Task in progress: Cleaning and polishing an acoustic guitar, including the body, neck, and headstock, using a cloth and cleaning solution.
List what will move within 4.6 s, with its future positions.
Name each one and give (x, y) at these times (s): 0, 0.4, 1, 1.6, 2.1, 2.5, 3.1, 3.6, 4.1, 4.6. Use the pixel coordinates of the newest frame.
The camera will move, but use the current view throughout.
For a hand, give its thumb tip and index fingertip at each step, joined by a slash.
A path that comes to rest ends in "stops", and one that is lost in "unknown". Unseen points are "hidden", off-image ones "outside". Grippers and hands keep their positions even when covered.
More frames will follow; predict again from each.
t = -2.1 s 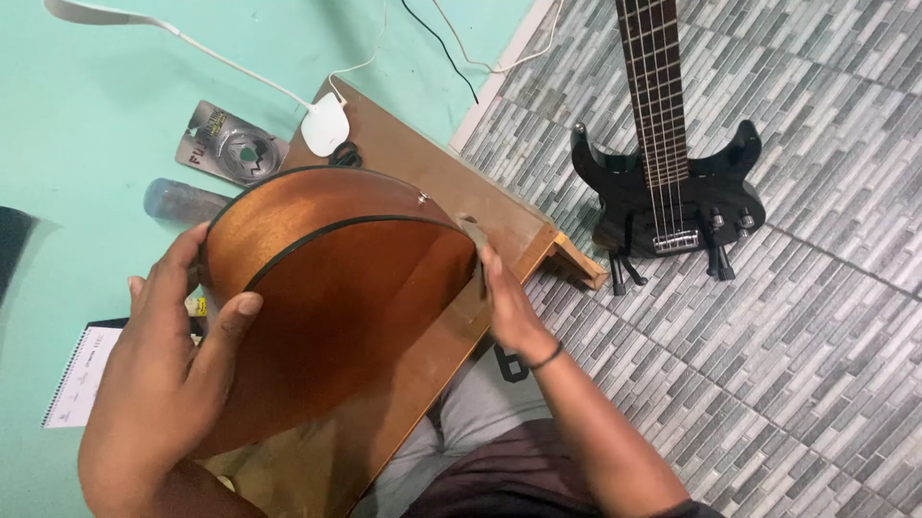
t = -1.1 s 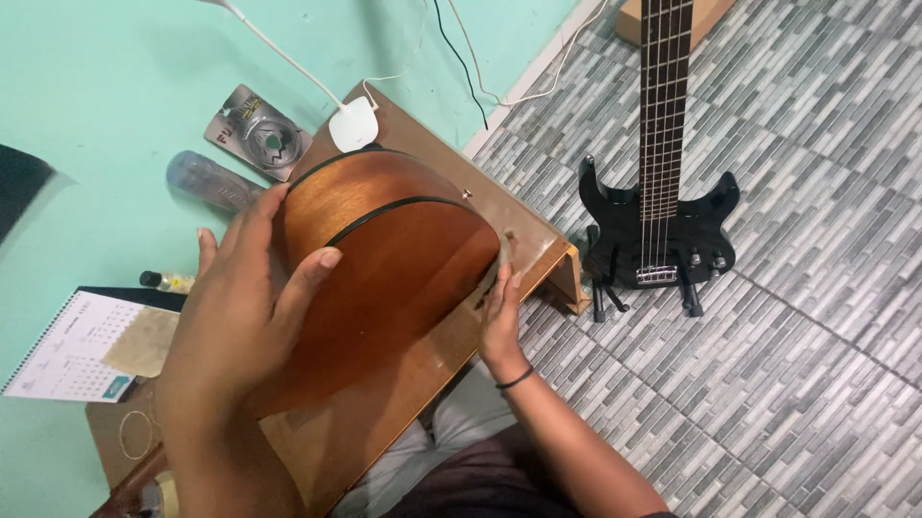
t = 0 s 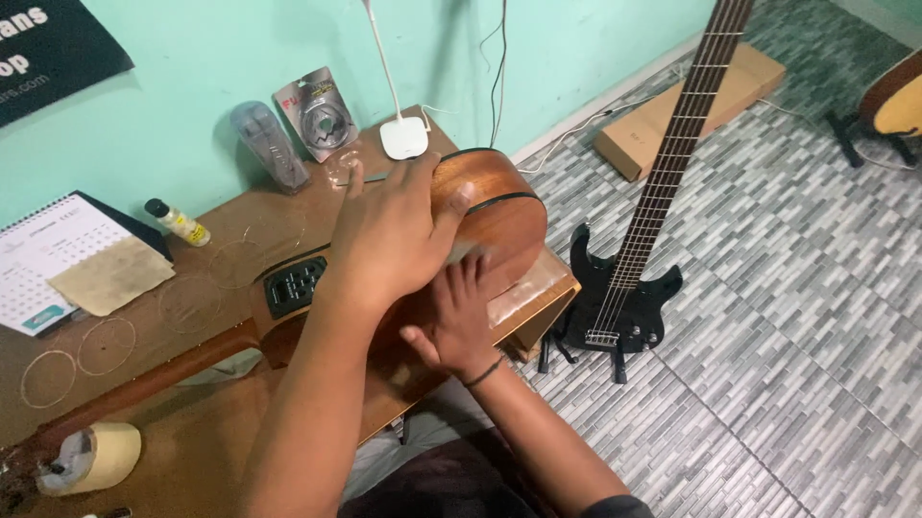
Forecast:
small grey cloth: (468, 255) (477, 202) (457, 268) (398, 237) (333, 230) (245, 298) (227, 285) (241, 308) (286, 280) (239, 291)
brown acoustic guitar: (425, 273) (417, 279) (390, 282) (363, 288) (331, 306) (337, 297) (349, 294) (362, 286) (360, 284) (384, 272)
left hand: (463, 199)/(431, 160) (452, 184)/(434, 158) (391, 194)/(400, 198) (260, 282)/(269, 268) (279, 354)/(243, 260) (266, 366)/(248, 325) (257, 350)/(257, 290) (271, 357)/(257, 299) (270, 356)/(239, 301) (293, 358)/(263, 292)
right hand: (400, 335)/(430, 260) (399, 307)/(429, 229) (434, 323)/(448, 274) (386, 307)/(390, 241) (310, 340)/(343, 235) (257, 415)/(244, 322) (201, 385)/(232, 278) (243, 410)/(246, 307) (261, 346)/(305, 254) (216, 406)/(234, 300)

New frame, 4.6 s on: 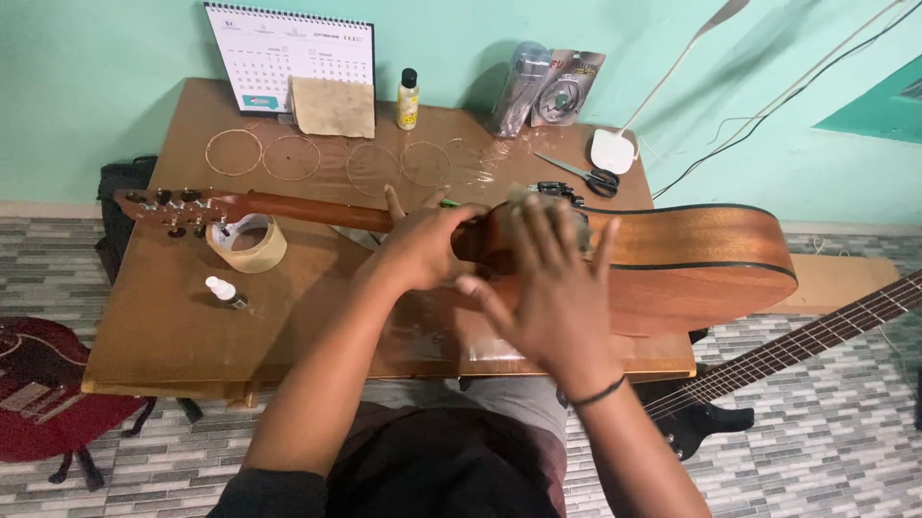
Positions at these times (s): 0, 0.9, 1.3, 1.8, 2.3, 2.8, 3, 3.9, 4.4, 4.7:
small grey cloth: (536, 210) (515, 246) (517, 229) (493, 226) (459, 245) (453, 237) (463, 227) (531, 200) (577, 202) (648, 222)
left hand: (486, 283)/(486, 213) (496, 275)/(493, 233) (523, 276)/(509, 220) (542, 305)/(491, 213) (539, 367)/(488, 271) (520, 370)/(469, 269) (514, 336)/(470, 265) (578, 298)/(537, 209) (611, 295)/(583, 211) (659, 326)/(641, 247)
right hand: (458, 286)/(512, 212) (562, 279)/(586, 219) (548, 269)/(544, 194) (543, 277)/(546, 192) (535, 280)/(542, 192) (529, 283)/(543, 195) (535, 280)/(543, 195) (566, 247)/(578, 152) (742, 183)/(666, 123) (893, 271)/(843, 203)

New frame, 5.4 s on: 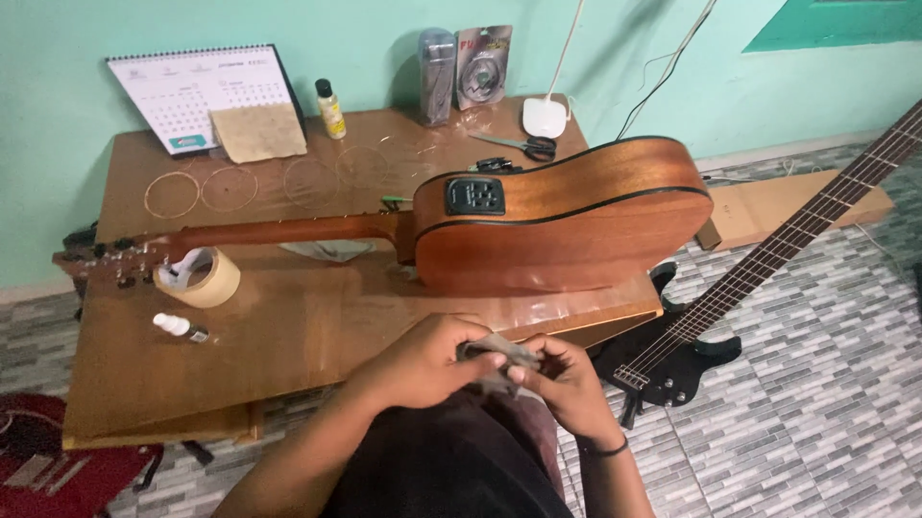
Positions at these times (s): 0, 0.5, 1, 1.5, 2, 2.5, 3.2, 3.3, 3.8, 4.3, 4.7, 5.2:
small grey cloth: (498, 355) (532, 274) (492, 245) (551, 233) (572, 249) (566, 259) (633, 236) (558, 240) (572, 228) (577, 237) (621, 212) (647, 210)
brown acoustic guitar: (540, 230) (540, 230) (542, 226) (549, 220) (545, 221) (549, 222) (551, 220) (550, 217) (551, 214) (563, 217) stops
left hand: (504, 359)/(487, 370) (384, 218)/(383, 206) (457, 180)/(451, 195) (471, 188)/(465, 180) (469, 187)/(462, 181) (467, 191)/(461, 181) (482, 181)/(484, 172) (510, 175)/(504, 174) (596, 168)/(587, 143) (611, 175)/(585, 155) (627, 163)/(589, 153) (650, 156)/(611, 128)
right hand: (509, 375)/(514, 369) (544, 287)/(546, 287) (438, 284)/(476, 239) (470, 265)/(527, 235) (494, 278)/(551, 249) (498, 288)/(546, 261) (535, 258)/(604, 235) (480, 279)/(539, 236) (494, 266)/(555, 224) (503, 275)/(556, 232) (542, 260)/(602, 208) (567, 242)/(611, 206)

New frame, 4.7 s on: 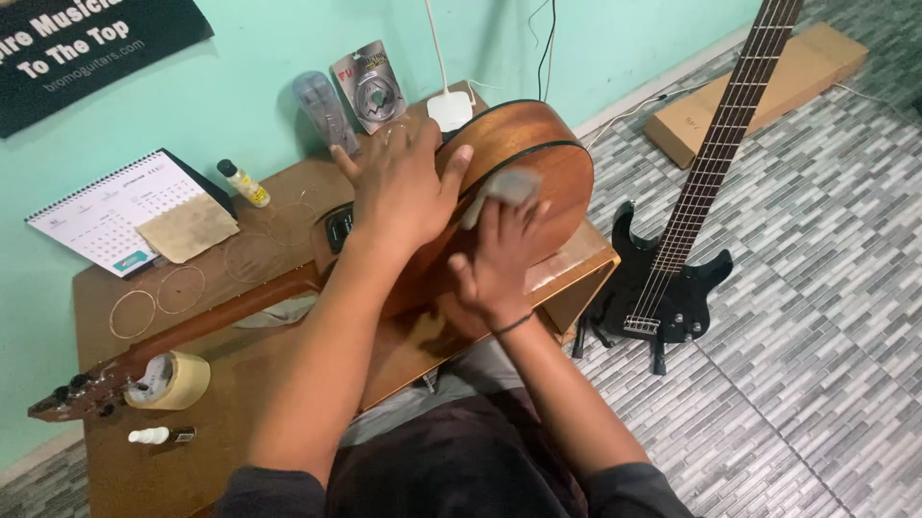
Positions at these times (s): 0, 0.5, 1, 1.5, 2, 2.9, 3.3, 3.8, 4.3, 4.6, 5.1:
small grey cloth: (506, 189) (524, 179) (529, 169) (560, 167) (574, 216) (589, 199) (560, 228) (498, 263) (495, 279) (544, 260) (531, 242)
brown acoustic guitar: (458, 213) (466, 217) (469, 210) (479, 205) (491, 204) (485, 209) (488, 212) (489, 214) (486, 214) (483, 213) (479, 211)
left hand: (464, 149)/(436, 150) (490, 131)/(450, 117) (493, 128)/(449, 125) (495, 131)/(455, 126) (495, 130)/(458, 131) (492, 130)/(453, 130) (495, 134)/(456, 134) (496, 133)/(459, 134) (495, 132)/(456, 135) (494, 133)/(455, 129) (490, 132)/(450, 129)
right hand: (447, 263)/(490, 191) (454, 240)/(494, 187) (453, 232)/(499, 174) (482, 225)/(547, 179) (540, 229)/(580, 205) (541, 219)/(587, 186) (504, 250)/(551, 222) (444, 293)/(474, 264) (455, 288)/(487, 270) (528, 257)/(516, 251) (462, 267)/(517, 233)

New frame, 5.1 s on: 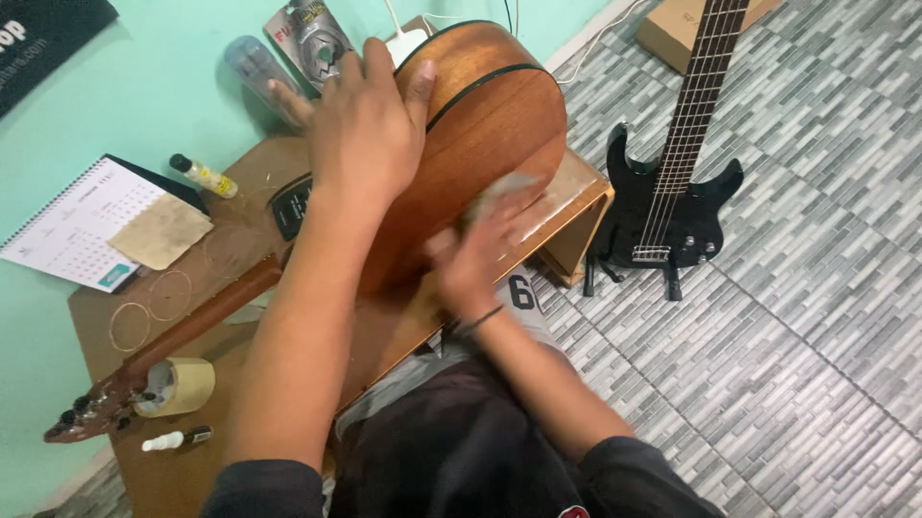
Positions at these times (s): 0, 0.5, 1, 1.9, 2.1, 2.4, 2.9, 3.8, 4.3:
small grey cloth: (507, 190) (452, 225) (440, 225) (525, 168) (538, 148) (475, 211) (477, 219) (446, 167) (395, 228)
brown acoustic guitar: (435, 165) (435, 166) (432, 166) (428, 166) (427, 168) (424, 174) (425, 173) (405, 180) (357, 197)
left hand: (426, 68)/(384, 74) (430, 68)/(387, 75) (433, 64)/(385, 69) (432, 70)/(383, 65) (432, 69)/(383, 67) (429, 71)/(384, 75) (425, 72)/(384, 70) (417, 93)/(383, 74) (273, 177)/(290, 171)
right hand: (436, 229)/(491, 182) (403, 297)/(428, 239) (392, 289)/(422, 221) (474, 210)/(513, 166) (469, 199)/(522, 148) (422, 271)/(460, 209) (424, 271)/(466, 211) (404, 244)/(442, 171) (370, 297)/(394, 255)

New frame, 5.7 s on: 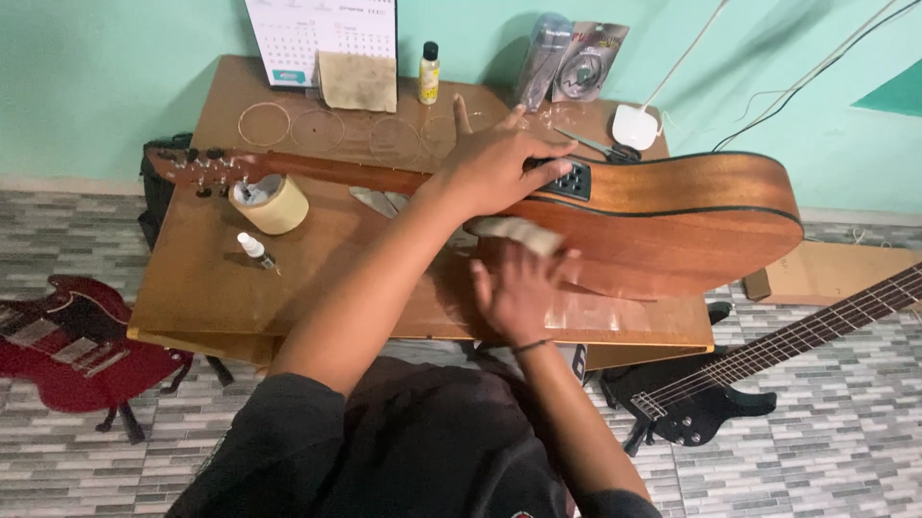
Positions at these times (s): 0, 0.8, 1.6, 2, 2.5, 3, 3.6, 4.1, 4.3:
small grey cloth: (516, 233) (494, 272) (515, 274) (505, 266) (514, 253) (571, 300) (540, 302) (563, 311) (555, 291)
brown acoustic guitar: (605, 230) (612, 229) (614, 229) (615, 228) (616, 228) (617, 225) (627, 221) stops
left hand: (568, 165)/(569, 154) (571, 164)/(569, 154) (568, 167)/(570, 154) (568, 166)/(572, 153) (564, 163)/(569, 151) (568, 165)/(574, 148) (563, 286)/(547, 253) (574, 324)/(554, 325) (571, 312)/(553, 309)
right hand: (466, 264)/(505, 237) (507, 282)/(506, 271) (529, 290)/(525, 281) (501, 294)/(500, 275) (526, 274)/(527, 251) (565, 294)/(564, 318) (568, 300)/(554, 306) (554, 330)/(548, 319) (548, 307)/(545, 297)

